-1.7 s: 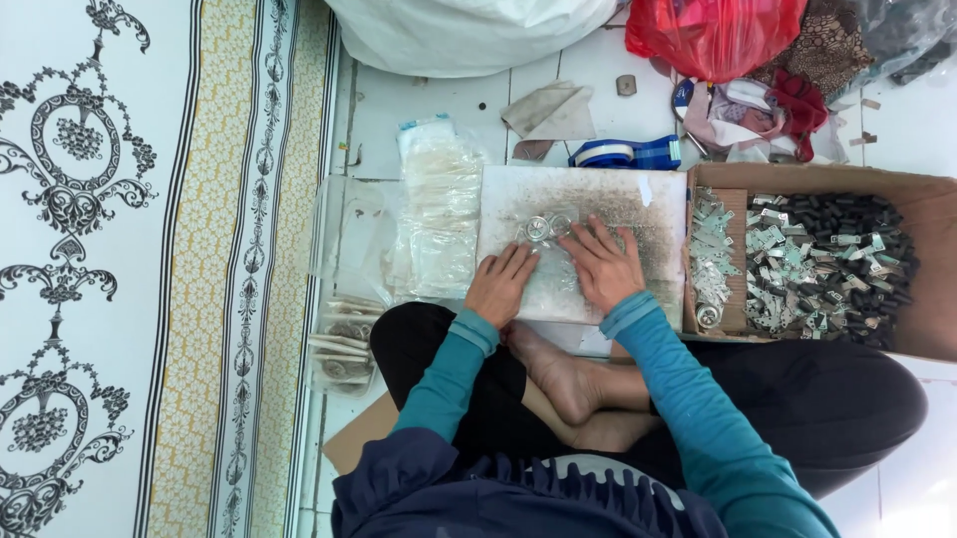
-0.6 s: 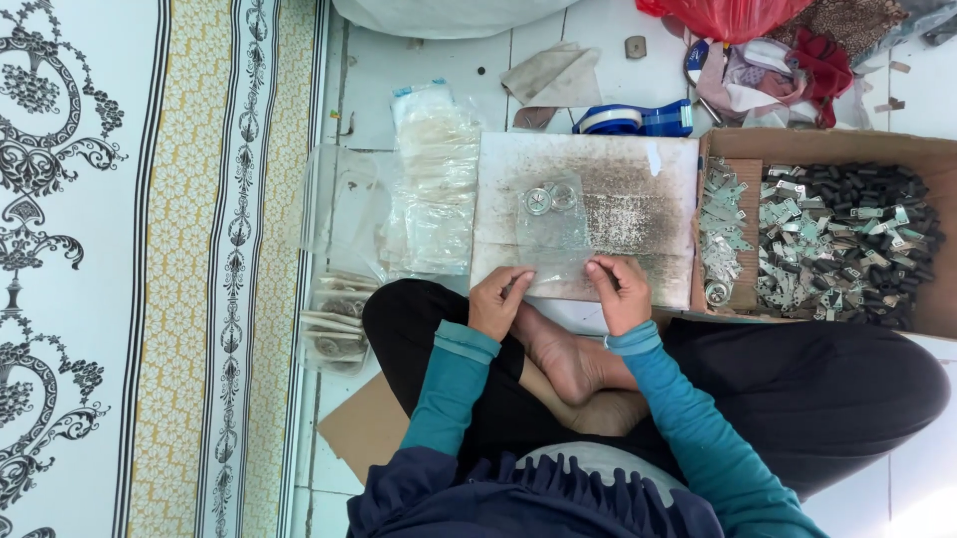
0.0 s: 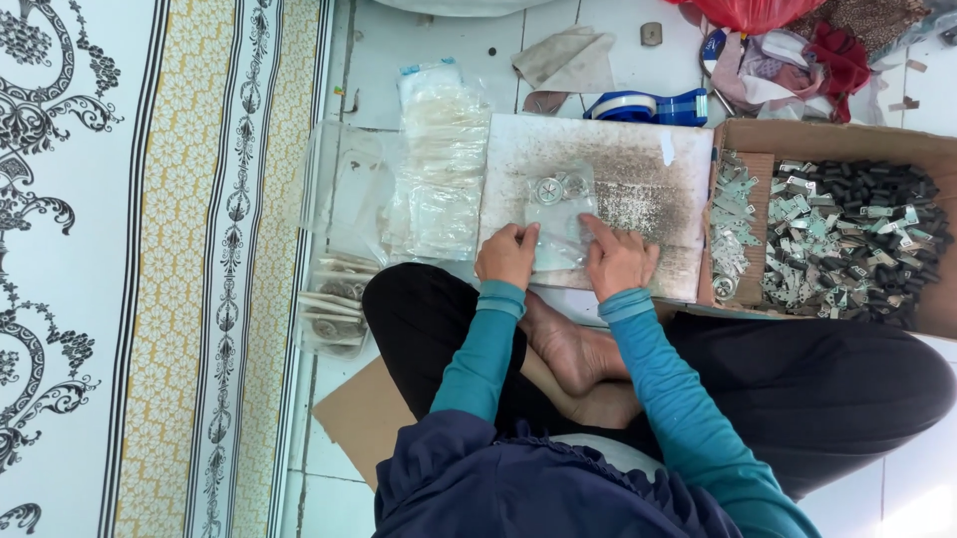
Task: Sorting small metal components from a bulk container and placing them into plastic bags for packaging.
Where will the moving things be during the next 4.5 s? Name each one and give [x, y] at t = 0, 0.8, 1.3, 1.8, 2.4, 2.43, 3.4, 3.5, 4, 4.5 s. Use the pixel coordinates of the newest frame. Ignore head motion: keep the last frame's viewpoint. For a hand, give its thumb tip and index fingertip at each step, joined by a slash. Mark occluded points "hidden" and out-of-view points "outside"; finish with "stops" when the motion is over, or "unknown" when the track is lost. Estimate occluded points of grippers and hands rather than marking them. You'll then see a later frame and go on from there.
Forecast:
left hand: [534, 226]/[528, 241] [576, 280]/[570, 236] [563, 265]/[566, 251] [548, 212]/[538, 211] [570, 241]/[567, 223] [570, 240]/[566, 223] [537, 218]/[549, 213] [537, 223]/[546, 218] [545, 219]/[544, 217] [536, 214]/[550, 210]
right hand: [598, 239]/[585, 220] [569, 260]/[572, 228] [585, 259]/[585, 241] [597, 216]/[604, 188] [591, 219]/[586, 208] [588, 220]/[585, 208] [589, 217]/[589, 212] [585, 220]/[589, 215] [588, 217]/[593, 215] [590, 206]/[591, 203]

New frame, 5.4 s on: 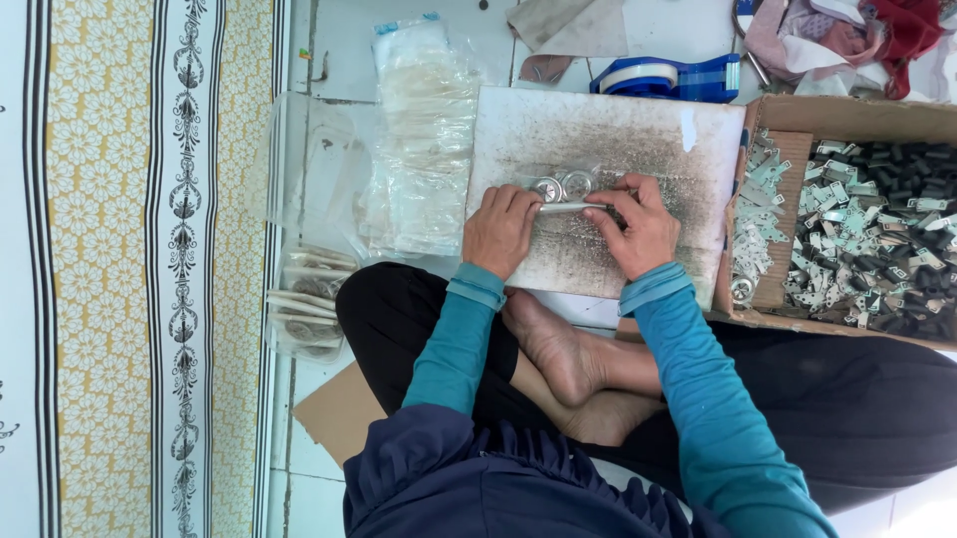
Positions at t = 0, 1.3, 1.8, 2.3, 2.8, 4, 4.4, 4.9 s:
clear plastic bag with round metal parts: [565, 191] [569, 181] [569, 183] [570, 182] [570, 183] [545, 197] [555, 192] [531, 199]
small metal cutter: [755, 70] [764, 51] [762, 59] [763, 45] [757, 46] [730, 81] [730, 81] hidden
left hand: [538, 202]/[537, 202] [543, 206]/[567, 189] [544, 209]/[568, 191] [543, 208]/[570, 190] [540, 209]/[568, 189] [539, 215]/[545, 207] [534, 211]/[537, 206] [523, 200]/[523, 194]
right hand: [587, 208]/[592, 197] [742, 54]/[741, 38] [728, 65]/[729, 60] [750, 71]/[747, 40] [759, 53]/[766, 27] [574, 194]/[529, 153] [576, 196]/[563, 104] [530, 210]/[533, 182]

